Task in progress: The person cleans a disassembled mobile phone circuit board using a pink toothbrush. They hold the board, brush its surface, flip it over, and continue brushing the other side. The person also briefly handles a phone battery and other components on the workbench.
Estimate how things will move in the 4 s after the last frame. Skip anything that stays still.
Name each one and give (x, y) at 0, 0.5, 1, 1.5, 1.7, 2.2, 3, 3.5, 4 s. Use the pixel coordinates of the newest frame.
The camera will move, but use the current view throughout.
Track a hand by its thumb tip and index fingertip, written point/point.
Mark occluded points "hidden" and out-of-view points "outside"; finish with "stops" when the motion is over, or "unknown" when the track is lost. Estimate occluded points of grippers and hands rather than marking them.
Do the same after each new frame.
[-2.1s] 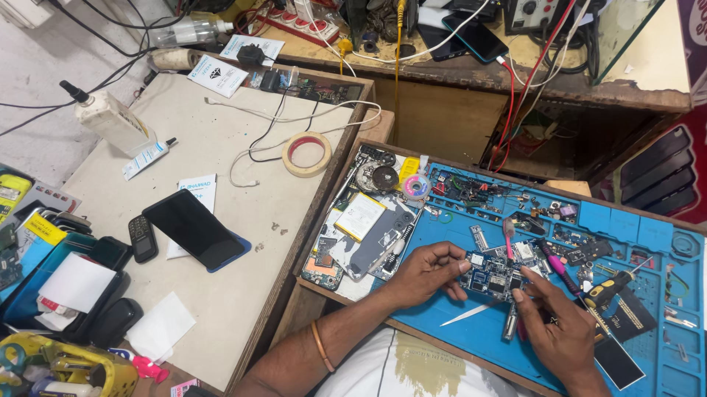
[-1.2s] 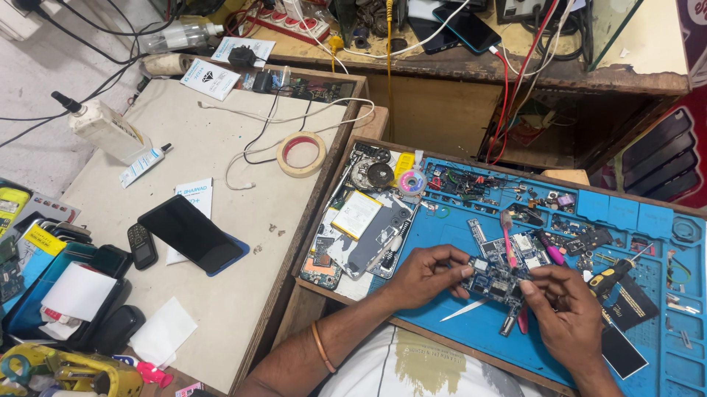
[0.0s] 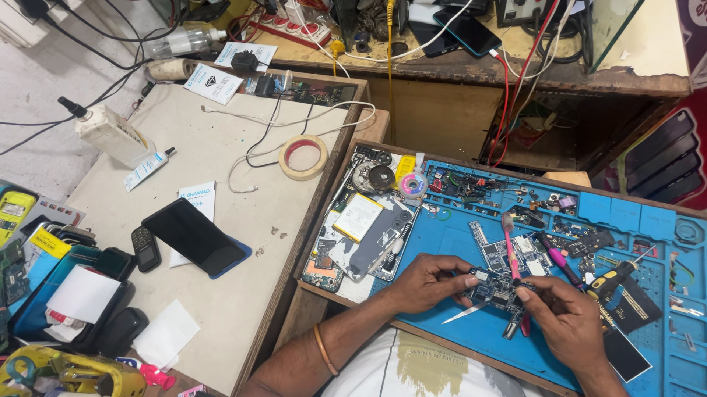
blue phone circuit board: (495, 291) (487, 270) (487, 271) (490, 268) (492, 266) (493, 266) (489, 268) (488, 271) (494, 279)
left hand: (470, 281)/(477, 281) (456, 260)/(458, 265) (456, 263)/(454, 270) (458, 259)/(462, 258) (453, 253)/(463, 258) (455, 257)/(463, 259) (456, 259)/(463, 268) (459, 266)/(456, 274) (469, 276)/(465, 282)
right hand: (523, 294)/(522, 285) (501, 308)/(500, 296) (501, 309)/(497, 298) (505, 307)/(501, 290) (508, 305)/(504, 290) (511, 304)/(506, 288) (507, 307)/(501, 288) (505, 307)/(499, 289) (524, 294)/(513, 278)

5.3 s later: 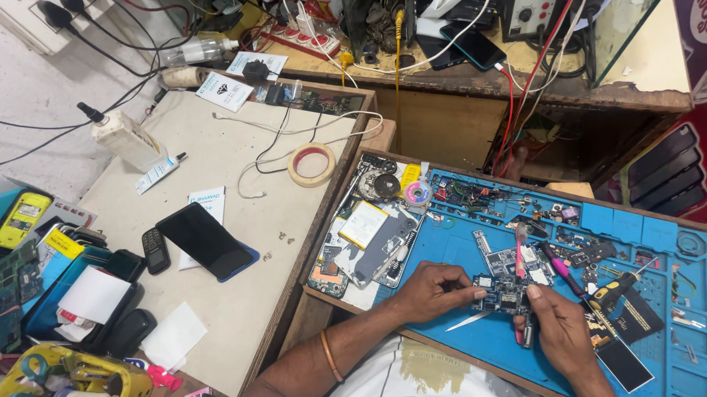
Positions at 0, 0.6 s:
blue phone circuit board: (503, 296) (474, 308)
left hand: (478, 295)/(468, 300) (352, 197)/(342, 188)
right hand: (533, 291)/(513, 301) (569, 293)/(592, 278)

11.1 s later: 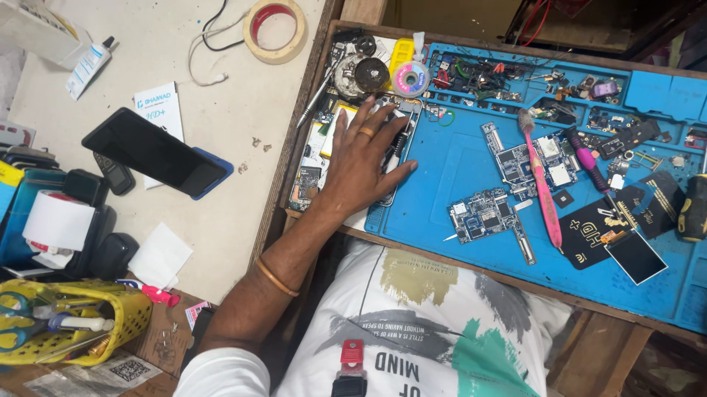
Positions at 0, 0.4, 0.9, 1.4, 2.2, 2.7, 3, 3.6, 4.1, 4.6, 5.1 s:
pink toothbrush: (540, 180) (540, 180) (541, 172) (543, 175) (521, 180) (525, 181) (544, 174) (539, 175) (529, 178) stops
left hand: (411, 167)/(402, 121) (392, 211)/(383, 165) (400, 188)/(394, 147) (402, 189)/(392, 155) (400, 189)/(392, 153) (400, 191)/(392, 153) (400, 190)/(390, 156) (405, 196)/(380, 181) (404, 201)/(384, 179) (407, 205)/(386, 160) (372, 170)/(373, 147)
right hand: (649, 234)/(668, 225) (551, 224)/(565, 208) (526, 217)/(541, 198) (557, 206)/(559, 191) (533, 214)/(538, 189) (536, 215)/(545, 189) (550, 206)/(561, 183) (549, 209)/(559, 187) (541, 209)/(554, 187) (538, 210)/(551, 189) (537, 212)/(547, 194)

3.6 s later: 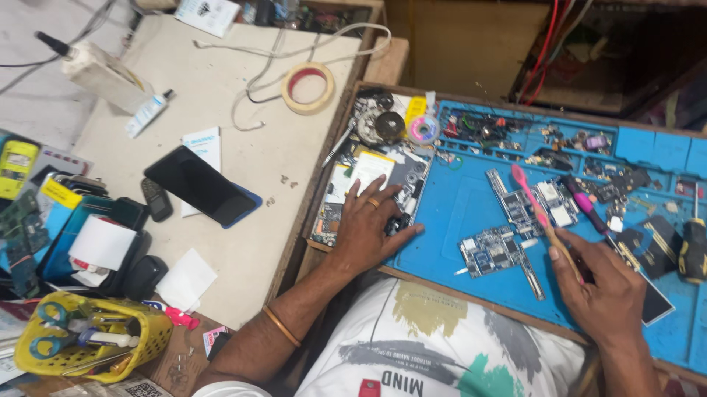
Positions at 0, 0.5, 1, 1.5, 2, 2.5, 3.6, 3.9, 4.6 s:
left hand: (419, 233)/(397, 219) (419, 239)/(400, 218) (421, 242)/(403, 201) (390, 209)/(391, 189) (368, 204)/(376, 182) (395, 212)/(390, 186) (405, 220)/(407, 194) (396, 225)/(408, 197) (377, 205)/(370, 175)

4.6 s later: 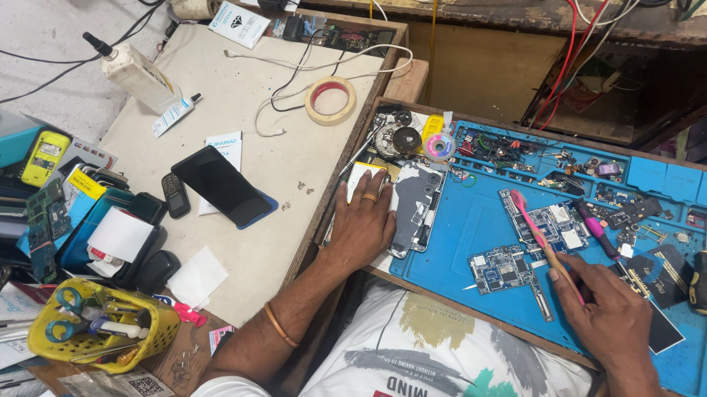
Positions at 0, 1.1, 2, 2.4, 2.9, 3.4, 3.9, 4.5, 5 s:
blue phone circuit board: (502, 269) (502, 269) (502, 269) (507, 269) (493, 214) (430, 168) (430, 171) (435, 184) (426, 183)
pink toothbrush: (545, 244) (537, 258) (546, 249) (573, 236) (607, 244) (506, 273) (495, 256) (474, 265) (467, 273)
left hand: (392, 215)/(387, 186) (433, 238)/(425, 198) (508, 285)/(499, 257) (513, 296)/(508, 242) (510, 231)/(498, 191) (432, 170)/(417, 159) (435, 179)/(419, 174) (443, 183)/(451, 179) (401, 163)/(444, 161)
right hand: (554, 276)/(563, 256) (559, 285)/(573, 267) (545, 281)/(567, 254) (583, 260)/(589, 254) (618, 267)/(616, 254) (513, 293)/(525, 278) (504, 277)/(514, 269) (480, 283)/(496, 282) (481, 287)/(481, 275)

